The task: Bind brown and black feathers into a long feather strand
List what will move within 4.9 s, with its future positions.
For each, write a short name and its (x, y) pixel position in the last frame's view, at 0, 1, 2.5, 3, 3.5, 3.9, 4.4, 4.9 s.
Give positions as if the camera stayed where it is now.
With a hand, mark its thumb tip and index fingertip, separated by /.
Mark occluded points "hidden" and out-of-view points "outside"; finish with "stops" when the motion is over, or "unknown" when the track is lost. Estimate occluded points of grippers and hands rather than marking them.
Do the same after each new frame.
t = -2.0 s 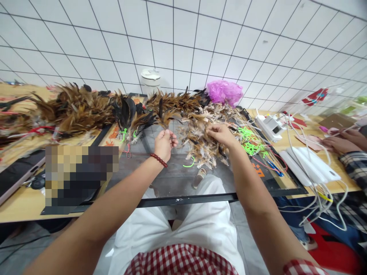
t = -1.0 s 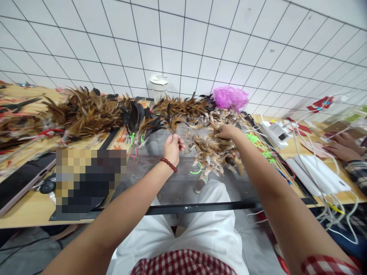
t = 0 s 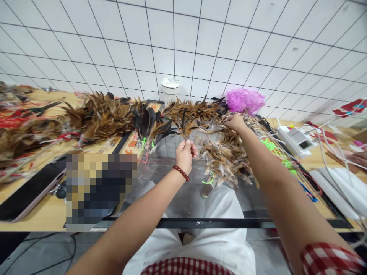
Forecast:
small bunch of brown and black feathers: (186, 128) (186, 127) (187, 128) (188, 127) (188, 128) (188, 128) (202, 136) (211, 139)
short neon green cord: (210, 180) (210, 180) (219, 135) (235, 142) (251, 147) (202, 185) stops
pile of loose light brown feathers: (227, 150) (232, 153) (244, 141) stops
left hand: (191, 137)/(193, 145) (191, 137)/(192, 144) (191, 138)/(192, 143) (190, 139)/(193, 144) (190, 139)/(193, 143) (191, 138)/(193, 143) (198, 142)/(199, 148) (209, 151)/(206, 157)
right hand: (226, 124)/(226, 124) (235, 134)/(230, 128) (218, 128)/(218, 130) (244, 126)/(242, 126) (256, 124)/(260, 126) (204, 170)/(204, 169) (210, 150)/(207, 150) (209, 153)/(208, 152)

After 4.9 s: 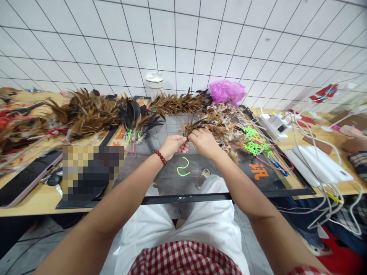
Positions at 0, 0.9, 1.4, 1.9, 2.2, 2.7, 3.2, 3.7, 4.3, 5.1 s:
small bunch of brown and black feathers: (192, 128) (198, 129) (198, 132) (195, 135) (198, 136) (200, 131) (188, 129) (189, 128) (184, 125) (185, 123)
left hand: (190, 138)/(188, 143) (196, 144)/(194, 148) (188, 144)/(189, 149) (188, 143)/(188, 147) (193, 142)/(191, 147) (192, 145)/(194, 148) (190, 138)/(190, 140) (190, 141)/(191, 142) (187, 137)/(188, 139) (189, 136)/(187, 138)
right hand: (191, 140)/(190, 140) (190, 136)/(195, 145) (187, 137)/(189, 144) (185, 136)/(185, 140) (186, 137)/(187, 139) (191, 140)/(194, 144) (184, 145)/(190, 129) (188, 138)/(191, 140) (204, 127)/(202, 127) (205, 129)/(206, 133)

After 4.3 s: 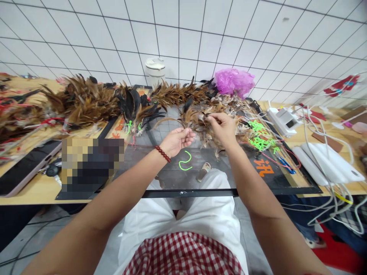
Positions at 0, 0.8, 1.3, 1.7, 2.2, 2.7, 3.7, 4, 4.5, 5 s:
small bunch of brown and black feathers: (187, 117) (188, 115) (190, 117) (191, 121) (181, 112) (178, 112) (182, 115) (180, 113) (189, 116) (188, 117)
left hand: (190, 130)/(191, 132) (192, 129)/(190, 132) (192, 131)/(193, 133) (196, 135)/(195, 138) (186, 124)/(186, 127) (185, 122)/(184, 125) (188, 124)/(185, 129) (185, 123)/(183, 127) (191, 129)/(191, 132) (192, 129)/(190, 133)
right hand: (208, 119)/(206, 120) (209, 121)/(210, 126) (194, 126)/(200, 132) (192, 129)/(194, 133) (205, 121)/(206, 124) (204, 121)/(204, 121) (187, 133)/(189, 135) (194, 126)/(196, 131) (193, 129)/(196, 128) (189, 134)/(192, 123)

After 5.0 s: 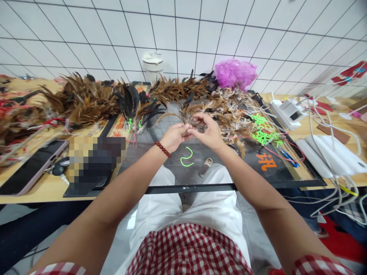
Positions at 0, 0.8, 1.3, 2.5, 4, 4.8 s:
small bunch of brown and black feathers: (188, 112) (181, 107) stops
left hand: (192, 124)/(190, 128) (186, 119)/(185, 123) (185, 120)/(185, 124) (188, 122)/(188, 126) stops
right hand: (190, 129)/(192, 118) (211, 119)/(209, 113) (205, 121)/(200, 122) (212, 118)/(212, 114) (210, 115)/(208, 111) (207, 111)/(208, 115)

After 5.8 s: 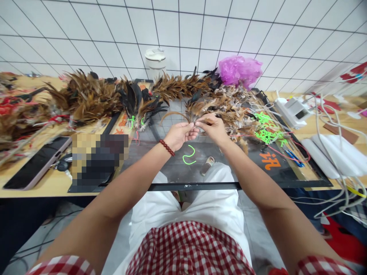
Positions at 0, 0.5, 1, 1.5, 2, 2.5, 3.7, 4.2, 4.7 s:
small bunch of brown and black feathers: (193, 111) (191, 108) (187, 106) (197, 112) (196, 110) (184, 105) (191, 107) (189, 106) (186, 104)
left hand: (196, 123)/(196, 127) (194, 121)/(192, 125) (191, 119)/(190, 122) (198, 126)/(195, 130) (195, 125)/(193, 130) (187, 118)/(187, 121) (193, 121)/(191, 126) (192, 121)/(191, 126) (190, 119)/(189, 124)
right hand: (195, 122)/(197, 124) (201, 128)/(202, 126) (203, 122)/(200, 124) (199, 127)/(196, 128) (217, 116)/(217, 109) (220, 118)/(210, 114) (199, 123)/(196, 124) (215, 112)/(211, 110) (206, 127)/(204, 129)

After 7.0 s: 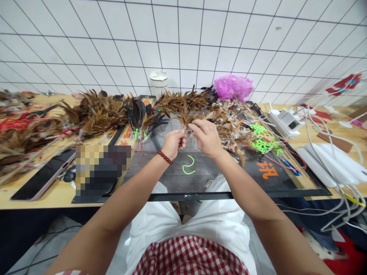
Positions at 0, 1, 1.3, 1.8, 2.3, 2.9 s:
small bunch of brown and black feathers: (185, 120) (193, 143) (184, 142) (183, 141) (178, 147) (183, 149)
left hand: (187, 129)/(185, 137) (193, 130)/(193, 136) (185, 122)/(186, 130) (181, 121)/(180, 128) (187, 126)/(185, 133) (196, 132)/(194, 138)
right hand: (194, 133)/(188, 127) (188, 133)/(190, 140) (188, 136)/(192, 143) (207, 139)/(205, 140) (191, 138)/(189, 136) (193, 132)/(190, 124)

